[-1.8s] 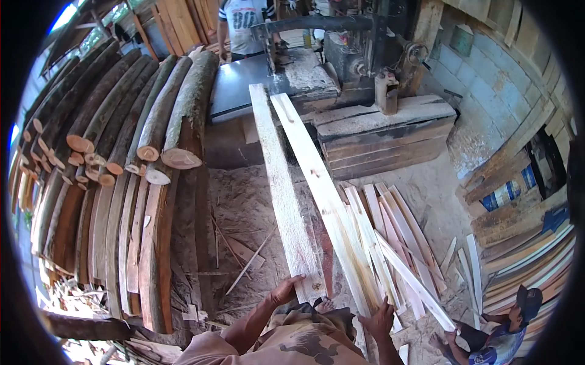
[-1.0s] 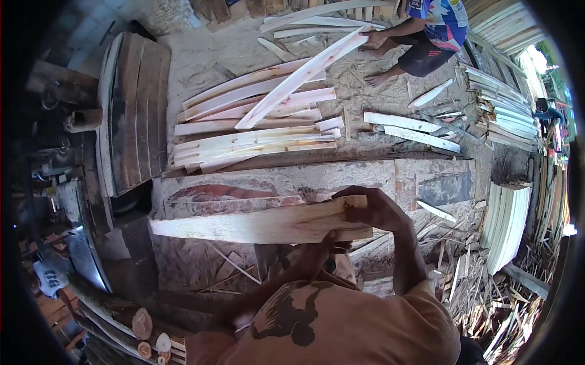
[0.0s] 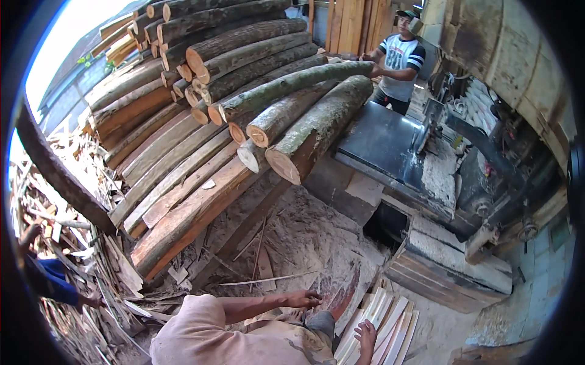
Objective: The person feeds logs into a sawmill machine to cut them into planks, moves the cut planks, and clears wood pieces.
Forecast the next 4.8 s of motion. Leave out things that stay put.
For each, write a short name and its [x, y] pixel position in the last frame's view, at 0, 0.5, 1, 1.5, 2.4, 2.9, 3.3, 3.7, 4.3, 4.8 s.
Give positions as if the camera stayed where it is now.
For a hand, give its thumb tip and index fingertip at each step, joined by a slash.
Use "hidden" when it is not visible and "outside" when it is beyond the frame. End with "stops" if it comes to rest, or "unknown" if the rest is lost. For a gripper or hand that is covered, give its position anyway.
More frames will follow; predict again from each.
stick with blue tip: hidden hidden hidden [483, 262] [452, 189] [433, 146] [427, 225] [472, 275] [489, 251] [489, 251]
slender mossy log: [292, 83] [292, 83] [292, 83] [292, 83] [292, 83] [292, 83] [292, 83] [292, 83] [292, 83] [419, 139]
left hand: [320, 301]/[320, 299] [281, 195]/[283, 197] [299, 222]/[298, 225] [359, 244]/[351, 243] [316, 284]/[313, 285] [324, 275]/[321, 276] [321, 259]/[317, 261] [307, 261]/[304, 261] [315, 276]/[312, 279] [375, 174]/[374, 189]
right hand: [362, 326]/[365, 323] [376, 242]/[377, 242] [443, 251]/[444, 255] [483, 270]/[484, 270] [443, 222]/[451, 214] [427, 165]/[432, 158] [414, 254]/[425, 248] [453, 294]/[465, 291] [399, 262]/[403, 259] [416, 174]/[413, 180]

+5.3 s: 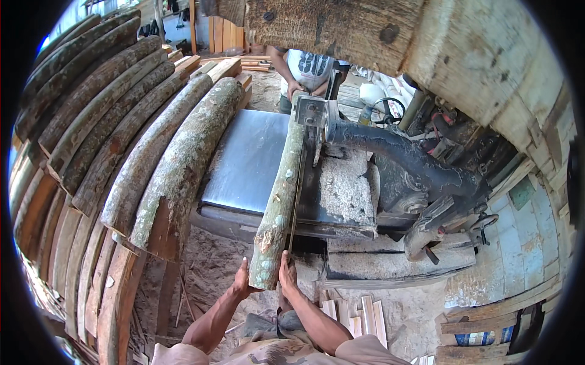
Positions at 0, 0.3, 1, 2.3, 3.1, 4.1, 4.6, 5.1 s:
slender mossy log: [283, 192] [274, 272] outside hidden outside [286, 180] [281, 224] [287, 289]
thin bark-edged slab: [296, 201] [295, 231] [286, 297] outside hidden hidden hidden hidden
long pale-faced slab: hidden hidden hidden hidden hidden hidden [294, 235] [300, 305]
left hand: [246, 260]/[264, 264] [239, 297]/[257, 299] outside outside [217, 343]/[216, 340] [257, 233]/[269, 241] [252, 297]/[260, 297] [247, 350]/[257, 342]
right hand: [286, 251]/[285, 255] [279, 296]/[280, 298] [267, 363]/[273, 357] unknown

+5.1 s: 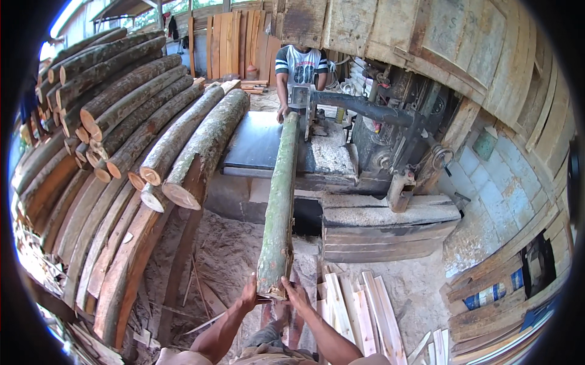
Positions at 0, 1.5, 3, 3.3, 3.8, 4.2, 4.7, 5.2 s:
slender mossy log: [281, 201] [286, 120] [286, 120] [286, 120] [283, 130] [282, 153] [275, 223] [252, 267]
long pale-faced slab: [292, 210] [323, 316] hidden hidden hidden hidden hidden hidden
rounded green bark slab: hidden hidden hidden hidden [287, 153] [288, 170] [285, 219] [268, 263]
left hand: [250, 281]/[258, 279] [324, 264]/[328, 272] [258, 251]/[257, 255] [264, 181]/[263, 188] [273, 189]/[276, 203] [265, 232]/[269, 244] [261, 299]/[263, 305] outside
right hand: [278, 279]/[277, 283] outside [313, 258]/[312, 261] [301, 180]/[301, 184] [287, 191]/[290, 194] [288, 232]/[290, 231] [286, 307]/[282, 301] outside/[284, 355]

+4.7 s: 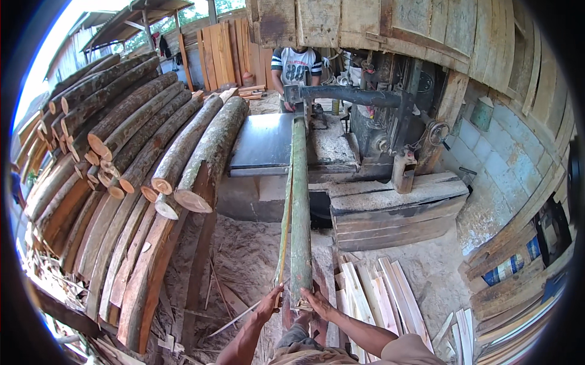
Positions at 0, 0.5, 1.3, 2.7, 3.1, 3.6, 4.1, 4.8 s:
slender mossy log: [287, 210] [268, 250] [288, 124] [288, 124] [288, 124] [293, 143] [289, 157] [286, 219]
rounded green bark slab: [301, 210] [287, 252] [237, 268] hidden hidden hidden hidden hidden
fresh-cut pale plank: hidden hidden hidden hidden hidden [303, 162] [301, 172] [298, 218]
left hand: [281, 286]/[284, 293] [279, 354]/[282, 360] outside [228, 293]/[223, 292] [280, 227]/[278, 233] [286, 176]/[287, 185] [278, 218]/[282, 225] [272, 300]/[279, 301]
right hand: [305, 293]/[302, 289] [299, 359]/[304, 342] [234, 262]/[231, 270] [326, 290]/[330, 291] [322, 236]/[322, 239] [301, 177]/[312, 178] [299, 215]/[305, 219] [295, 301]/[305, 295]

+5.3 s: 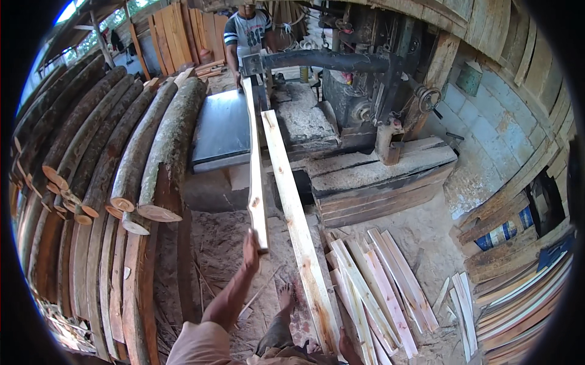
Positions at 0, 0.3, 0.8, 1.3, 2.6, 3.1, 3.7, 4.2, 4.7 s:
slender mossy log: [255, 164] [254, 104] [254, 104] [254, 104] [255, 162] [276, 249] [364, 294] hidden hidden
fresh-cut pale plank: [298, 228] [319, 265] [384, 297] hidden hidden hidden hidden hidden hidden
short pointed wood offcut: hidden hidden hidden hidden hidden hidden [304, 258] [203, 302] hidden
small pale wood chip: hidden hidden hidden hidden hidden [236, 121] [236, 121] [236, 121] [199, 174]
left hand: [249, 230]/[259, 232] [323, 233]/[304, 224] [287, 315]/[287, 309] [243, 264]/[243, 266] [271, 238]/[277, 235] [298, 300]/[289, 294] [313, 264]/[326, 264] [217, 313]/[220, 312] [328, 336]/[330, 333]
right hand: [342, 326]/[338, 330] outside/[389, 361] [366, 331]/[360, 335] [319, 243]/[319, 245] [274, 249]/[282, 239] [293, 315]/[299, 299] outside [255, 163]/[262, 157] [228, 182]/[224, 175]

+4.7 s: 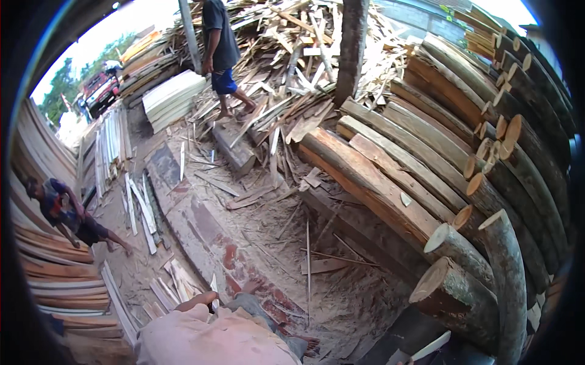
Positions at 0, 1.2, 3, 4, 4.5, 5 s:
right hand: [402, 362]/[411, 361] outside outside outside outside/[282, 364] outside

